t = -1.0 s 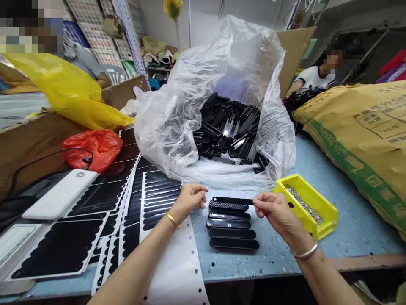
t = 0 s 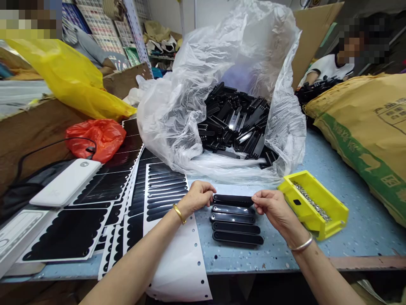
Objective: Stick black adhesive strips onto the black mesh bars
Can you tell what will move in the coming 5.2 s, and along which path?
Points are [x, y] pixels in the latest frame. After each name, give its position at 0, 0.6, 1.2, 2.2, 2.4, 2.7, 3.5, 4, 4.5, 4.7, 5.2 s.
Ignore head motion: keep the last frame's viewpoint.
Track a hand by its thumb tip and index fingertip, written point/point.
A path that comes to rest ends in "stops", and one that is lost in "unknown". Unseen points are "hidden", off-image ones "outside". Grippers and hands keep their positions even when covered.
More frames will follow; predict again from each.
black adhesive strip: [233, 200] [233, 200] [234, 199] [234, 199] [235, 200] [234, 200] [242, 200] stops
left hand: [211, 196]/[217, 195] [216, 195]/[216, 197] [216, 195]/[216, 197] [217, 195]/[220, 198] [222, 195]/[219, 199] [223, 196]/[222, 195] [240, 230]/[236, 201] stops

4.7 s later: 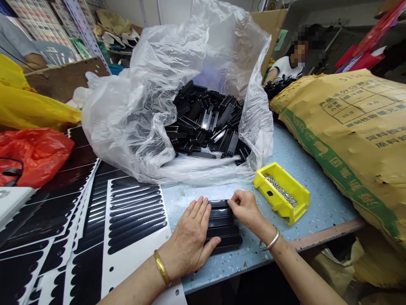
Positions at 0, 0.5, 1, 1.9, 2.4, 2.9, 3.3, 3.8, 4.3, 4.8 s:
black adhesive strip: [218, 203] [219, 203] [218, 203] [219, 202] [211, 203] [214, 203] [212, 205] [205, 206] [212, 210] [212, 210]
left hand: [219, 240]/[215, 207] [219, 240]/[215, 206] [219, 239]/[214, 206] [220, 239]/[214, 206] [237, 244]/[227, 207] [185, 198]/[186, 202] [196, 206]/[199, 207] [196, 205]/[197, 204] [190, 204]/[193, 194] [188, 224]/[186, 202]
right hand: [230, 201]/[232, 207] [229, 200]/[232, 205] [230, 201]/[232, 205] [229, 198]/[229, 202] [230, 201]/[228, 208] [231, 197]/[232, 209] [227, 196]/[229, 199] [206, 204]/[209, 205] [240, 193]/[232, 194] [253, 199]/[242, 197]

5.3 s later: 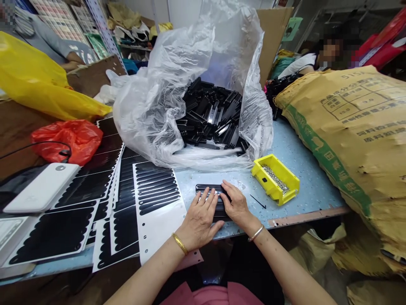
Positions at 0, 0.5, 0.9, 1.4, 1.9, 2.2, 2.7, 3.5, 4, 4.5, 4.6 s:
bunch of black mesh bars: [214, 202] [214, 202] [214, 202] [214, 202] [214, 202] [214, 202] [209, 201] [204, 197] [212, 186] [229, 189] [231, 191]
left hand: [222, 221]/[219, 195] [199, 195]/[199, 179] [201, 195]/[202, 183] [192, 202]/[194, 187] [199, 200]/[192, 209] [188, 199]/[190, 199] [214, 221]/[207, 178] [197, 210]/[194, 178] [209, 191]/[198, 173] [227, 199]/[227, 179] [230, 204]/[231, 184]
right hand: [223, 193]/[219, 185] [248, 181]/[243, 181] [230, 196]/[233, 210] [243, 200]/[243, 207] [224, 204]/[227, 211] [243, 201]/[238, 205] [206, 203]/[211, 183] [210, 216]/[205, 182] [207, 188]/[209, 174] [241, 185]/[232, 183] [243, 187]/[233, 185]

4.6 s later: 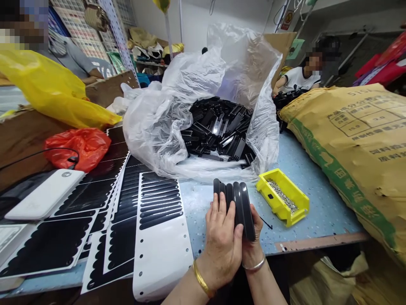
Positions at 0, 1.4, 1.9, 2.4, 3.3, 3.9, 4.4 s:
bunch of black mesh bars: [235, 208] outside outside outside outside hidden hidden
beige sack: hidden hidden hidden outside [194, 282] outside [205, 301]
left hand: [234, 224]/[236, 201] [192, 254]/[194, 248] [203, 274]/[202, 270] outside outside outside [200, 285]/[200, 291]
right hand: [249, 205]/[237, 201] outside outside outside outside unknown

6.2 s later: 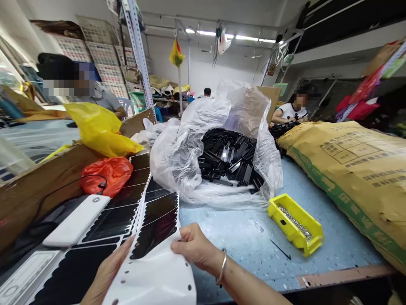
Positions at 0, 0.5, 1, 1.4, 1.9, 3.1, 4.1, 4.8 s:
white backing sheet with black strips: [155, 254] [149, 239] [142, 224] stops
black mesh bar: hidden hidden [235, 167] [242, 194] [247, 217] [235, 242] [234, 244] [230, 238]
right hand: [168, 248]/[174, 253] [222, 182]/[227, 184] [230, 176]/[233, 174] [237, 193]/[235, 189] [243, 219]/[239, 214] [242, 247]/[242, 236] [240, 261]/[240, 243] [240, 241]/[239, 229]

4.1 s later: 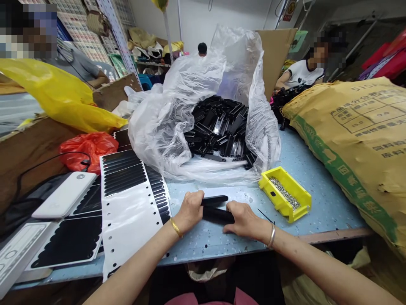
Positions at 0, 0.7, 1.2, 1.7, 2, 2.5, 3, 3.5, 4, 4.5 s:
black mesh bar: [219, 215] [215, 211] [216, 210] [228, 214] [224, 214] [216, 203] [217, 206] [212, 208] [211, 207] [210, 203]
black mesh bar: [213, 202] [209, 202] [207, 203] [208, 205] [208, 205] [214, 224] [216, 228] [208, 216] [210, 214] [210, 209]
left hand: [198, 207]/[206, 200] [199, 206]/[209, 199] [199, 205]/[198, 201] [195, 218]/[202, 210] [194, 215]/[198, 218] [200, 211]/[201, 219] [203, 229]/[205, 230] [202, 221]/[202, 208] [196, 218]/[200, 204] [196, 189]/[197, 179]
right hand: [224, 229]/[226, 214] [225, 212]/[225, 202] [229, 211]/[226, 199] [238, 211]/[244, 211] [231, 218]/[231, 215] [221, 202]/[220, 204] [220, 204]/[217, 207] [214, 226]/[215, 205] [226, 224]/[223, 202] [224, 181]/[225, 176]

